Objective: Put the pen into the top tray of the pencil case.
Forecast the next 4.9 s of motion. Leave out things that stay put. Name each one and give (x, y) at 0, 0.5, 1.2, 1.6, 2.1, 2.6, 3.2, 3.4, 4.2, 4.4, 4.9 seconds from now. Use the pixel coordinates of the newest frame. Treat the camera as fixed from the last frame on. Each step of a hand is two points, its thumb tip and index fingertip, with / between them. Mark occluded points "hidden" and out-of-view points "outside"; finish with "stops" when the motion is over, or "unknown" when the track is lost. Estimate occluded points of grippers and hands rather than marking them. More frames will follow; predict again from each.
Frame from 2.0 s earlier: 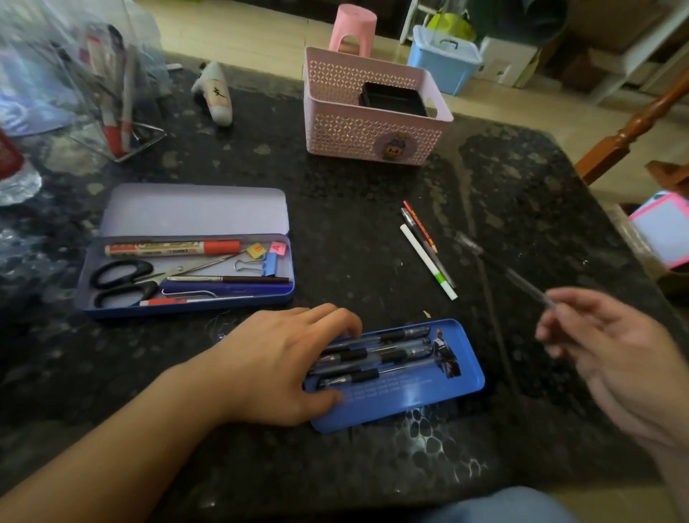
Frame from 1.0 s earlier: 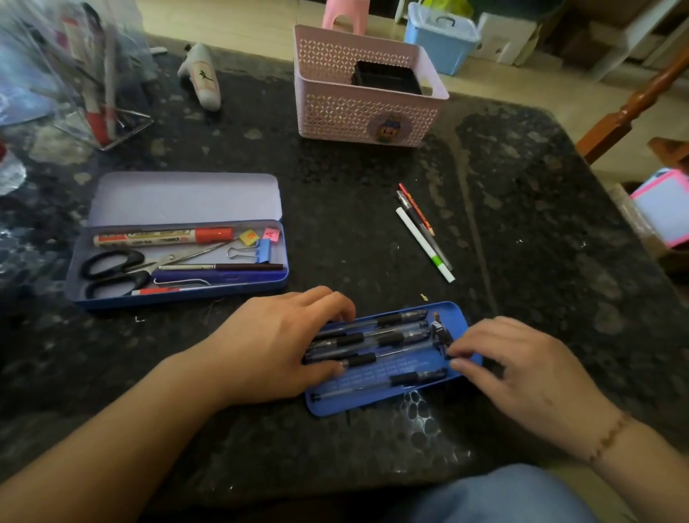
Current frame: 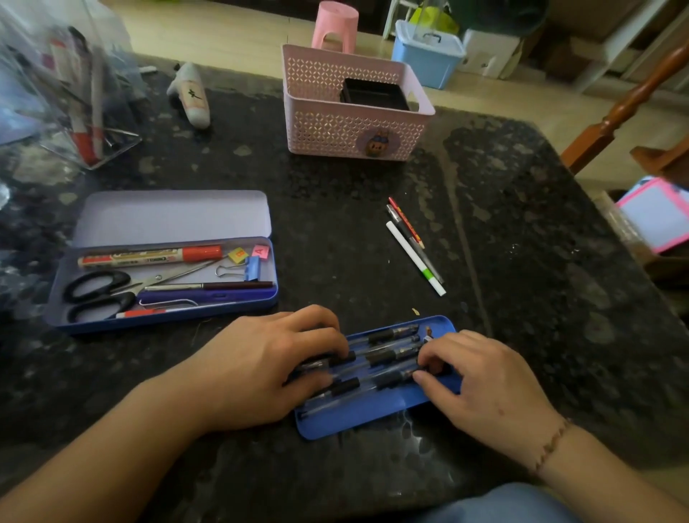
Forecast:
clear gel pen with black grip: (416, 244) (406, 237) (381, 397) (366, 407) (359, 405) stops
white pen with green band: (416, 258) (416, 258) (416, 258) (416, 258) (414, 252) (408, 401) (367, 420) (180, 314) stops
short red pencil: (406, 222) (406, 222) (406, 222) (406, 222) (406, 222) (406, 222) (406, 222) (406, 222) (374, 414) (371, 411) (175, 300)
left hand: (337, 384)/(356, 358) (344, 417)/(365, 348) (341, 382)/(359, 340) (339, 390)/(359, 339) (353, 439)/(377, 321) (353, 414)/(374, 326) (350, 428)/(377, 329) (350, 428)/(377, 324) (248, 333)/(236, 220) (198, 332)/(187, 205) (163, 330)/(171, 222)
right hand: (415, 381)/(419, 373) (415, 255)/(422, 261) (428, 383)/(430, 378) (409, 396)/(406, 386) (422, 267)/(432, 263) (451, 388)/(444, 381) (414, 406)/(408, 397) (430, 281)/(430, 272) (403, 403)/(401, 394) (405, 407)/(399, 381) (396, 428)/(365, 317)

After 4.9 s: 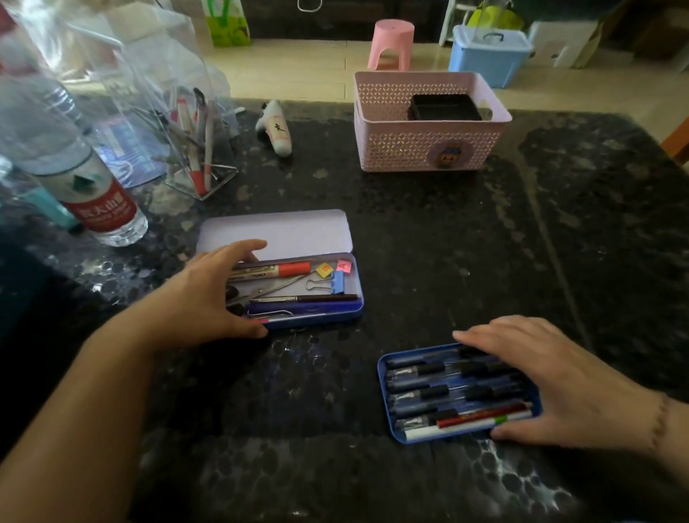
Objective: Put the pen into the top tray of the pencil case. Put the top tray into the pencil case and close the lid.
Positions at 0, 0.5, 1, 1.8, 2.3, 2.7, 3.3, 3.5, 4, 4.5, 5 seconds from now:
blue pencil case tray: (461, 391) (521, 397) (465, 326) (343, 291) (346, 303) (348, 303) (345, 306) stops
hinged tin pencil case: (280, 271) (347, 286) (337, 283) (325, 277) (335, 281) (337, 281) (335, 283) (336, 284) (337, 281) (335, 273) (339, 301)
left hand: (268, 337)/(271, 242) (339, 350)/(336, 244) (309, 353)/(305, 208) (313, 336)/(311, 215) (300, 347)/(308, 240) (303, 355)/(312, 244) (294, 354)/(300, 240) (273, 353)/(274, 249) (273, 355)/(276, 265) (181, 211)/(235, 209) (271, 272)/(270, 267)
right hand: (493, 446)/(454, 330) (558, 458)/(507, 337) (494, 385)/(455, 256) (359, 328)/(341, 225) (387, 344)/(369, 244) (389, 344)/(376, 244) (387, 348)/(381, 254) (409, 343)/(412, 257) (409, 339)/(411, 254) (446, 212)/(434, 207) (461, 256)/(433, 260)

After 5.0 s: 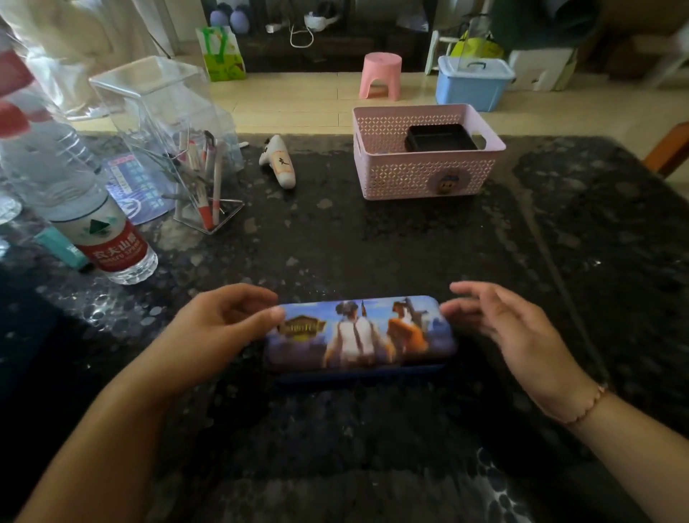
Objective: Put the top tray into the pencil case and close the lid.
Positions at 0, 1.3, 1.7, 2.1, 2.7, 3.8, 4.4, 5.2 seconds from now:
hinged tin pencil case: (361, 338) (366, 337) (366, 339) (369, 338) (355, 311) (349, 316) stops
left hand: (290, 309)/(285, 303) (336, 386)/(324, 280) (331, 388)/(326, 287) (336, 385)/(337, 289) (280, 282)/(273, 252) (337, 382)/(332, 298) (336, 384)/(333, 300) (339, 389)/(335, 309)
right hand: (475, 287)/(446, 290) (403, 323)/(403, 280) (412, 365)/(406, 299) (419, 366)/(408, 295) (414, 383)/(449, 261) (373, 376)/(338, 280) (365, 383)/(337, 286) (353, 392)/(334, 305)

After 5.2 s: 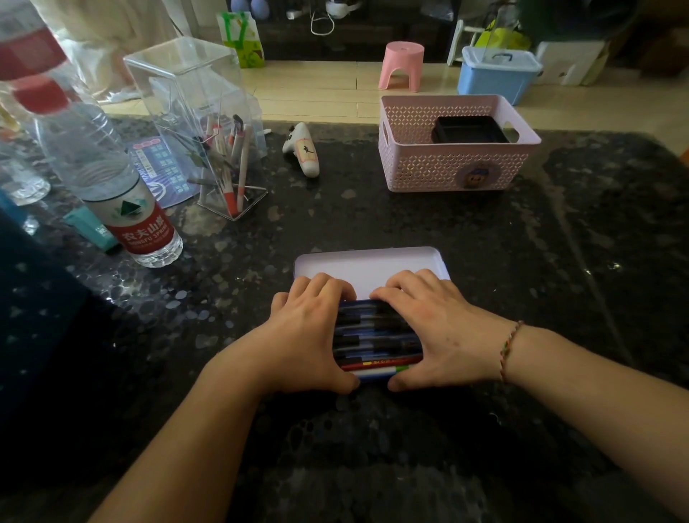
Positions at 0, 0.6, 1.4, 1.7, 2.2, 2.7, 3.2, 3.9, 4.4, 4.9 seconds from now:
blue pencil case tray: (378, 339) (380, 342) (381, 341) (476, 329) (604, 352) (633, 364) stops
hinged tin pencil case: (375, 313) (380, 317) (378, 318) (377, 322) (389, 324) (385, 322) (385, 322) (385, 322) (385, 322) (391, 324)
red-capped marker: hidden hidden hidden (358, 324) (371, 324) (387, 324) (380, 324) (393, 323) (401, 322) (371, 292)
slim dark pen with silver cap: hidden hidden hidden hidden (423, 356) (423, 356) (397, 357) (433, 330) (474, 294) (500, 309)
left hand: (366, 381)/(363, 301) (379, 393)/(378, 301) (378, 405)/(378, 298) (369, 401)/(370, 275) (366, 340)/(368, 320) (384, 329)/(385, 321) (386, 318)/(384, 309) (382, 328)/(404, 317) (383, 339)/(422, 307) (418, 333)/(432, 310)
right hand: (380, 385)/(362, 297) (385, 400)/(363, 302) (390, 394)/(381, 305) (475, 388)/(460, 293) (607, 413)/(590, 325) (459, 360)/(451, 349) (408, 359)/(406, 349) (436, 324)/(435, 326) (480, 299)/(460, 285) (491, 311)/(472, 293)

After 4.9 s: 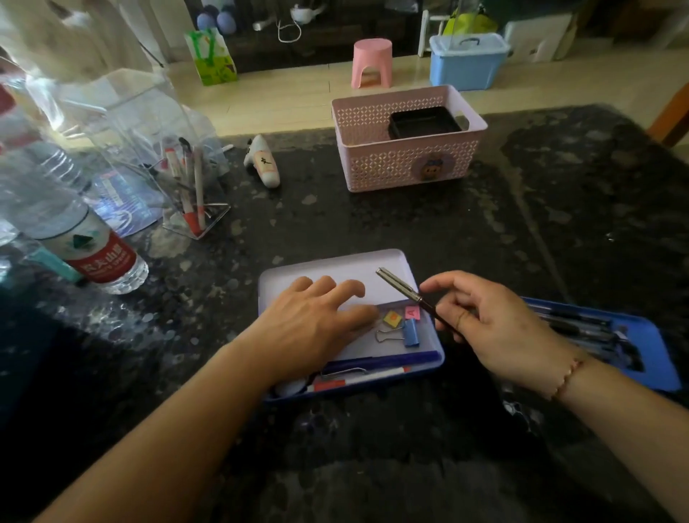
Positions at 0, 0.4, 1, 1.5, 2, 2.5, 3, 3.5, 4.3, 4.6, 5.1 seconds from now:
red-capped marker: (306, 297) (256, 270) (282, 303) (373, 342) (374, 364) (353, 367) stops
slim dark pen with silver cap: (418, 300) (353, 315) (316, 326) stops
blue fountain pen: (379, 362) (379, 362) (344, 367) (438, 266) (402, 287) (365, 284) (367, 343) (379, 347) (378, 349) (378, 348) (373, 344)
blue binder clip: (407, 333) (407, 333) (407, 333) (407, 333) (407, 333) (407, 333) (407, 333) (404, 328) (399, 333) (396, 336) (411, 281)
left hand: (368, 330)/(384, 305) (284, 277)/(252, 244) (297, 311)/(309, 265) (388, 355)/(403, 324) (380, 354)/(385, 343) (307, 350)/(306, 334) (370, 353)/(373, 330) (371, 349)/(371, 340) (368, 349)/(369, 342) (368, 351)/(368, 347) (363, 349)/(363, 340)
right hand: (435, 300)/(414, 285) (371, 331)/(371, 316) (354, 358)/(350, 342) (442, 274)/(431, 267) (404, 290)/(390, 280) (375, 292)/(360, 276) (391, 317)/(397, 299) (404, 306)/(402, 306) (388, 329)/(396, 317) (385, 331)/(392, 322) (408, 271)/(412, 262)

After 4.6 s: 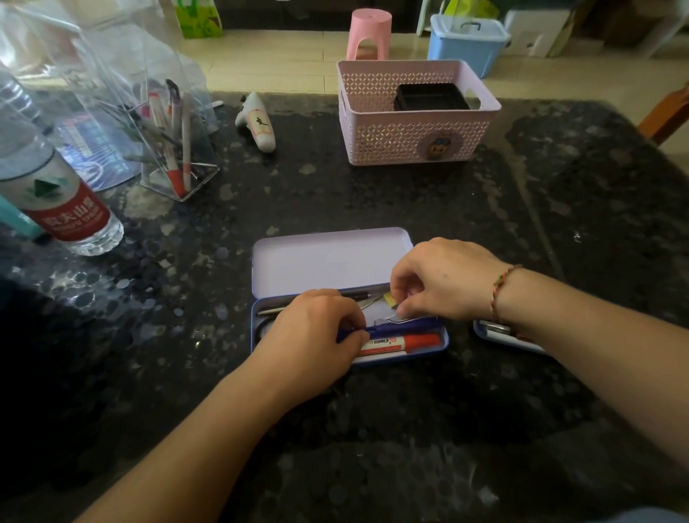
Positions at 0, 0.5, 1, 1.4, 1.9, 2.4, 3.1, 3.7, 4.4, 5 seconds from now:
blue pencil case tray: (517, 338) (517, 338) (517, 338) (517, 338) (517, 338) (566, 316) (441, 297) (305, 329) (312, 330) (335, 328)
blue fountain pen: (388, 328) (383, 324) (373, 330) (373, 330) (373, 330) (373, 330) (373, 330) hidden hidden hidden
blue binder clip: (401, 317) (422, 260) (394, 307) (381, 309) (381, 309) (381, 309) hidden hidden hidden hidden
left hand: (373, 331)/(372, 327) (367, 328)/(368, 319) (342, 311)/(346, 307) (260, 272)/(243, 247) (269, 248)/(248, 228) (255, 235)/(263, 236) (246, 227)/(248, 226) (244, 224)/(249, 225) (257, 232)/(254, 227) (254, 230)/(253, 225)
right hand: (389, 311)/(397, 303) (420, 250)/(426, 240) (386, 287)/(378, 286) (379, 291)/(361, 279) (430, 253)/(419, 240) (552, 380)/(523, 260) (477, 351)/(445, 219) (358, 367)/(333, 251) (353, 338)/(384, 258) (295, 358)/(343, 305)

